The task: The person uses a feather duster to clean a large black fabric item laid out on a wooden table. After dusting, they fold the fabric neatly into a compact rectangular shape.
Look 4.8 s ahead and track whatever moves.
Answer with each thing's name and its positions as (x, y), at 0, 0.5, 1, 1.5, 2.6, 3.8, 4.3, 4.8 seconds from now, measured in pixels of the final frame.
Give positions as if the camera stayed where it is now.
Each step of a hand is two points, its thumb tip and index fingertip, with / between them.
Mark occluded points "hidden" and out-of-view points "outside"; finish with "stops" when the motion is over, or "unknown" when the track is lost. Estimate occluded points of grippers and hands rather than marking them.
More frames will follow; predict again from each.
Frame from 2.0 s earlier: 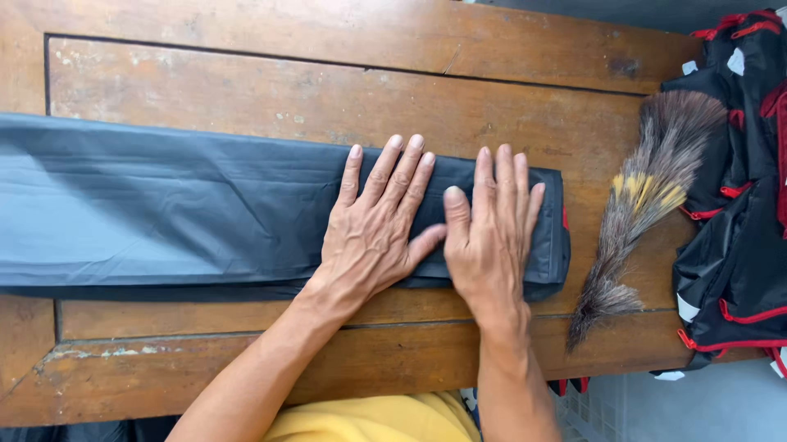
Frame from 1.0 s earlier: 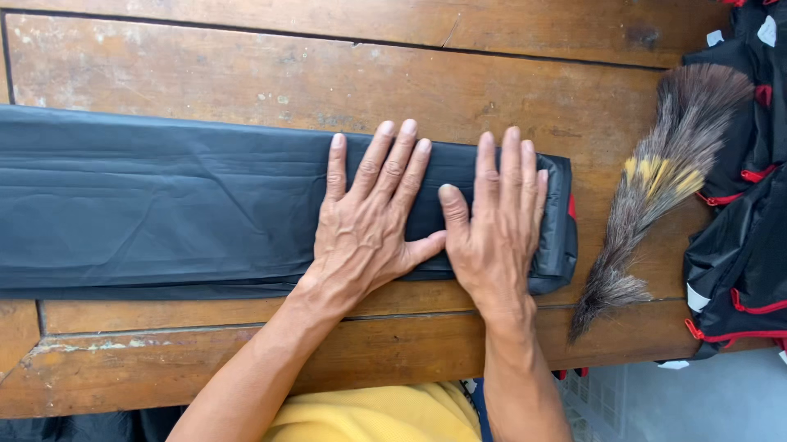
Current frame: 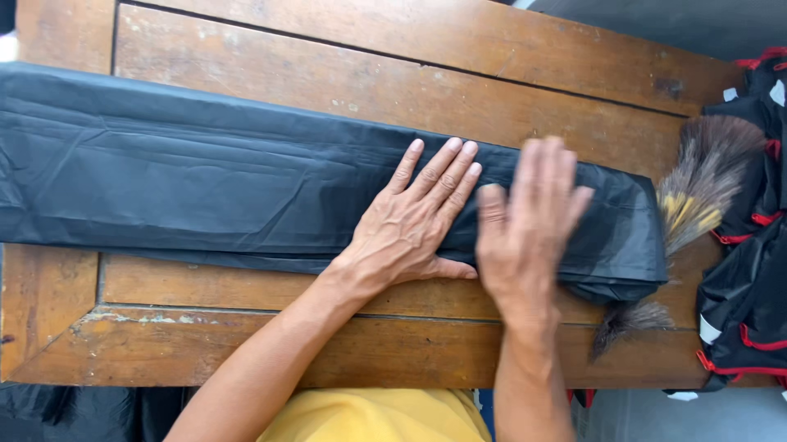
black folded fabric: (295, 190) (295, 192) (297, 187) (300, 195) (338, 193) (409, 209) (404, 200) (393, 195)
left hand: (473, 277)/(478, 165) (475, 277)/(477, 165) (480, 278)/(484, 167) (421, 266)/(383, 148) (412, 253)/(366, 131) (351, 222)/(271, 121) (286, 165)/(234, 100) (392, 187)/(372, 125)
right hand: (490, 189)/(532, 142) (519, 183)/(580, 153) (520, 191)/(578, 155) (466, 164)/(528, 123) (419, 171)/(460, 119) (379, 180)/(410, 124) (334, 177)/(373, 121) (347, 168)/(359, 124)

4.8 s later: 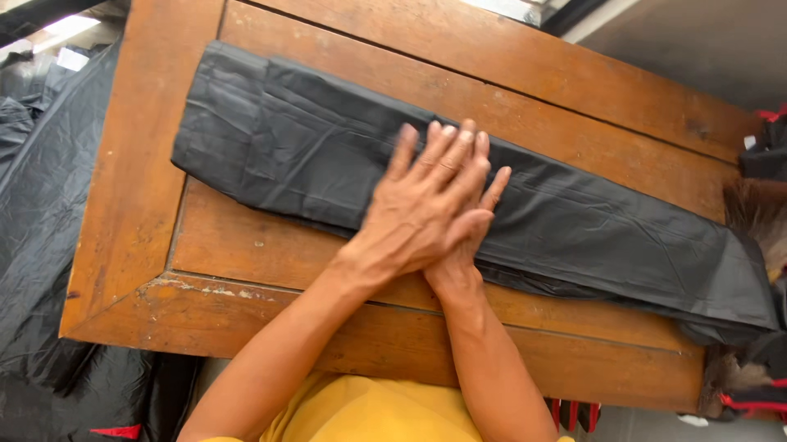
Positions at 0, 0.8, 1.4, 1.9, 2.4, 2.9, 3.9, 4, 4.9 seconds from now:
black folded fabric: (461, 194) (435, 199) (430, 191) (428, 190) (373, 174) (382, 186) (433, 229) (433, 256) (356, 183)
left hand: (462, 187)/(456, 128) (304, 105)/(293, 52) (289, 100)/(279, 49) (502, 201)/(506, 144) (448, 181)/(451, 131) (420, 294)/(451, 190) (304, 250)/(359, 220) (294, 259)/(323, 234) (513, 221)/(517, 163)
right hand: (417, 166)/(437, 127) (292, 137)/(350, 74) (462, 201)/(500, 165) (487, 210)/(514, 173) (492, 229)/(535, 177) (502, 273)/(483, 226) (601, 290)/(557, 246) (595, 287)/(563, 245) (529, 188)/(535, 151)

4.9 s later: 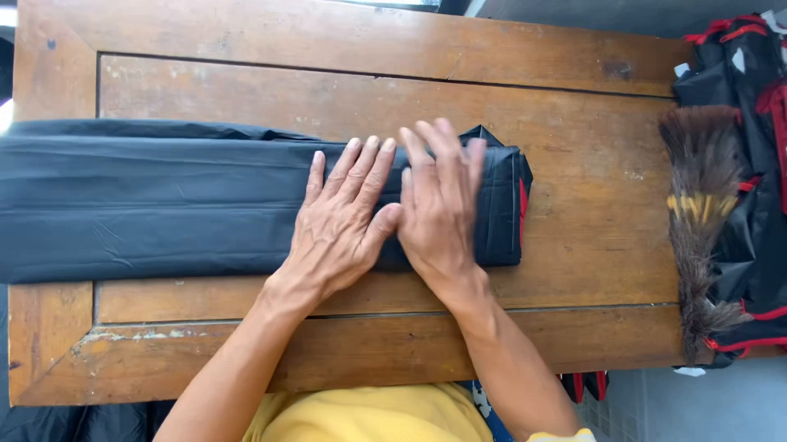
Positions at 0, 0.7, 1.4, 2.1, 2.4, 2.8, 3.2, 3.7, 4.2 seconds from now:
black folded fabric: (215, 203) (227, 190) (222, 192) (213, 192) (211, 194) (219, 197) (271, 202) (270, 197) (288, 199)
left hand: (398, 208)/(390, 147) (397, 198)/(398, 147) (394, 201)/(398, 147) (400, 210)/(404, 153) (413, 209)/(408, 153) (408, 202)/(415, 151) (373, 183)/(366, 133) (361, 158)/(365, 133) (491, 225)/(497, 175)
right hand: (411, 170)/(405, 131) (340, 232)/(379, 161) (339, 230)/(385, 147) (363, 209)/(409, 141) (413, 203)/(461, 147) (368, 218)/(409, 156) (469, 203)/(504, 155) (362, 230)/(393, 166) (484, 194)/(515, 148)

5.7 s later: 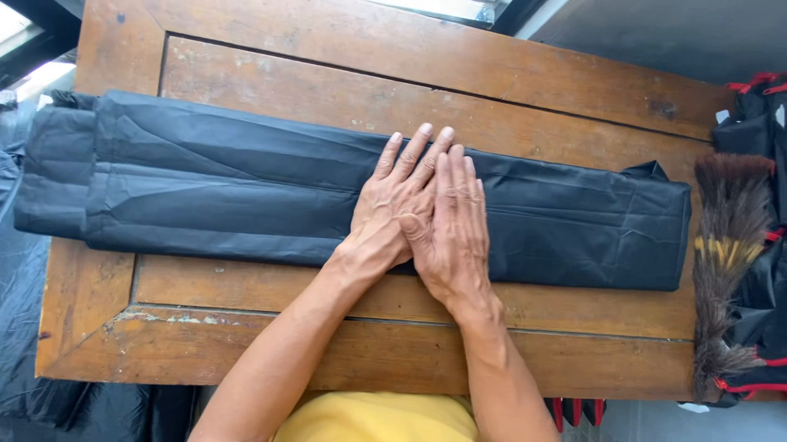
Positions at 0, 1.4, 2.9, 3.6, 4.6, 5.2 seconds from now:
black folded fabric: (357, 203) (411, 205) (403, 184) (396, 190) stops
left hand: (451, 206)/(459, 152) (426, 204)/(425, 152) (243, 123)/(224, 67) (455, 226)/(449, 157) (270, 138)/(243, 84) (280, 142)/(249, 83)
right hand: (396, 222)/(442, 159) (444, 196)/(479, 151) (216, 177)/(260, 104) (422, 181)/(452, 134) (240, 195)/(278, 125) (282, 196)/(319, 126)

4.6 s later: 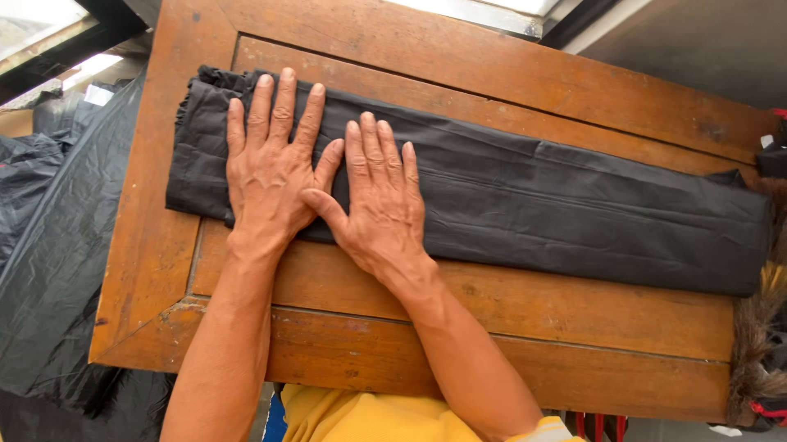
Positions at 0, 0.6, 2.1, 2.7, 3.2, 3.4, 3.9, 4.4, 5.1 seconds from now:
black folded fabric: (467, 196) (462, 196) (346, 185) (366, 188) (372, 181) (371, 177) (377, 173) (351, 190) (350, 181)
left hand: (341, 140)/(321, 86) (350, 144)/(327, 85) (495, 202)/(498, 147) (511, 227)/(502, 148) (529, 212)/(506, 140) (549, 203)/(560, 153) (532, 204)/(551, 151) (561, 227)/(553, 155) (496, 201)/(491, 141)
right hand: (310, 194)/(351, 128) (348, 196)/(388, 130) (586, 192)/(619, 154) (532, 200)/(568, 150) (565, 194)/(606, 158) (556, 194)/(590, 156) (518, 223)/(554, 154) (613, 176)/(652, 143) (571, 201)/(603, 168)

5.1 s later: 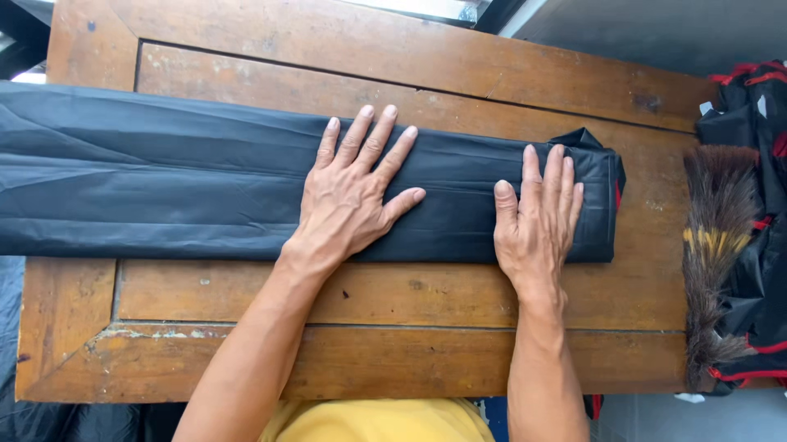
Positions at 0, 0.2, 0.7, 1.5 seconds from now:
black folded fabric: (271, 184) (267, 185) (277, 181) (296, 184)
left hand: (424, 192)/(413, 131) (422, 190)/(412, 129) (424, 187)/(415, 123) (436, 192)/(429, 128)
right hand: (501, 185)/(531, 148) (446, 185)/(498, 135) (487, 179)/(539, 132) (514, 179)/(562, 135)

